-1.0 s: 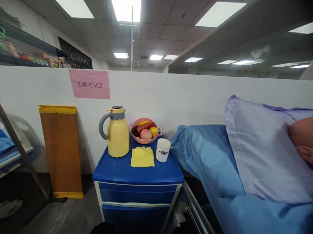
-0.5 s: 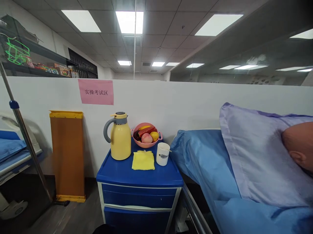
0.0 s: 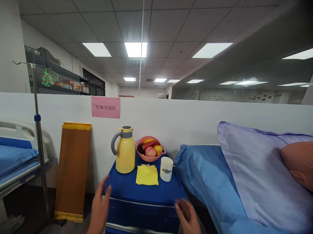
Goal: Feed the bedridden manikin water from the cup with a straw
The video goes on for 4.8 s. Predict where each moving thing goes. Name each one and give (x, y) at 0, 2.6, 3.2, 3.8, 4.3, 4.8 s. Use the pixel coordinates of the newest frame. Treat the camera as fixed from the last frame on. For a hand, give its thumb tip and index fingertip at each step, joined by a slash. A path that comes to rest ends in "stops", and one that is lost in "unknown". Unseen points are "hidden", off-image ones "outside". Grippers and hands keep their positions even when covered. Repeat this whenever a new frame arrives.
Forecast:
yellow thermos jug: (125, 152) (143, 148) (143, 149) (128, 149) stops
left hand: (110, 185)/(109, 176) (168, 143)/(165, 141) (169, 144)/(166, 143) (126, 127)/(125, 132) (119, 135)/(119, 139) (129, 168)/(127, 161)
right hand: (175, 205)/(178, 198) (165, 175)/(168, 166) (165, 175)/(169, 167) (163, 174)/(168, 166) stops

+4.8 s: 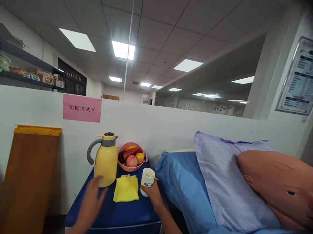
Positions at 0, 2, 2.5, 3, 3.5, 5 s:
white cup with straw: (147, 181) hidden outside outside outside outside
folded yellow cloth: (126, 189) hidden outside outside outside outside

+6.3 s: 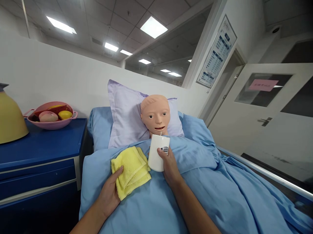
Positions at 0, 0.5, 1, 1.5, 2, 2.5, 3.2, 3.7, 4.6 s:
white cup with straw: (159, 153) (159, 152) (172, 149) (174, 149) (173, 149) (173, 150) (172, 149) (170, 150) (159, 154)
folded yellow cloth: (132, 170) (131, 170) (154, 131) (160, 135) (162, 132) (171, 127) (172, 126) (155, 137) (133, 157)
left hand: (126, 168)/(130, 165) (128, 169)/(131, 164) (154, 140)/(156, 130) (162, 144)/(167, 139) (165, 140)/(169, 138) (171, 138)/(177, 135) (169, 138)/(177, 133) (153, 145)/(160, 140) (126, 153)/(133, 152)
right hand: (158, 148)/(156, 144) (157, 150)/(158, 144) (172, 146)/(174, 141) (176, 145)/(176, 141) (175, 145)/(176, 141) (174, 145)/(175, 141) (172, 145)/(174, 142) (170, 145)/(171, 143) (155, 151)/(159, 144)

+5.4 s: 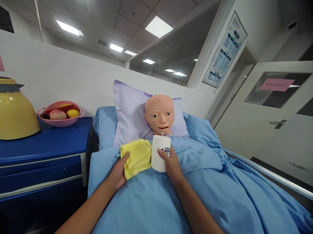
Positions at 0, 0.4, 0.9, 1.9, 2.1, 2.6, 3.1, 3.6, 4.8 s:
white cup with straw: (160, 153) (163, 152) (165, 151) (164, 153) (164, 153) (164, 152) (164, 152) (164, 152) (178, 149)
left hand: (131, 153)/(137, 152) (131, 154)/(137, 151) (130, 154)/(136, 151) (131, 154)/(136, 152) (131, 154)/(137, 152) (131, 154)/(136, 152) (130, 154)/(136, 152) (131, 154)/(136, 152) (138, 152)/(137, 145)
right hand: (158, 149)/(160, 143) (163, 147)/(162, 143) (164, 145)/(164, 142) (162, 146)/(161, 142) (162, 147)/(161, 142) (163, 147)/(161, 142) (162, 146)/(161, 142) (162, 146)/(161, 142) (180, 143)/(178, 141)

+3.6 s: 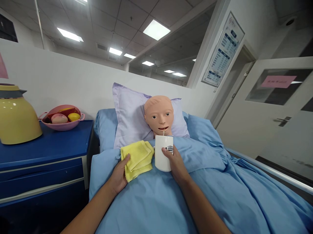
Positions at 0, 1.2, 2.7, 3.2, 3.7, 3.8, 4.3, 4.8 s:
white cup with straw: (164, 153) (178, 149) (180, 147) (179, 148) stops
folded yellow cloth: (138, 159) (136, 153) (170, 133) (168, 131) (169, 134) (172, 132) (165, 135) (171, 131)
left hand: (131, 156)/(137, 153) (138, 153)/(137, 147) (170, 139)/(173, 138) (169, 139)/(173, 136) (168, 138)/(174, 137) (173, 136)/(179, 134) (163, 141)/(167, 139) (173, 138)/(175, 137)
right hand: (162, 147)/(161, 143) (179, 143)/(178, 141) (183, 144)/(183, 139) (182, 144)/(181, 140) (180, 144)/(180, 139) (180, 144)/(180, 139) (180, 144)/(179, 141) (179, 143)/(178, 141)

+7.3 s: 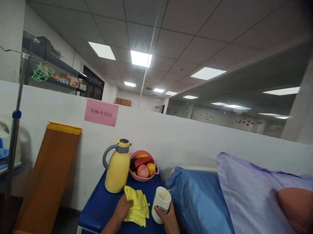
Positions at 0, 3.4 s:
white cup with straw: (161, 204) (157, 208)
right hand: (156, 204)/(163, 195) (151, 211)/(160, 198)

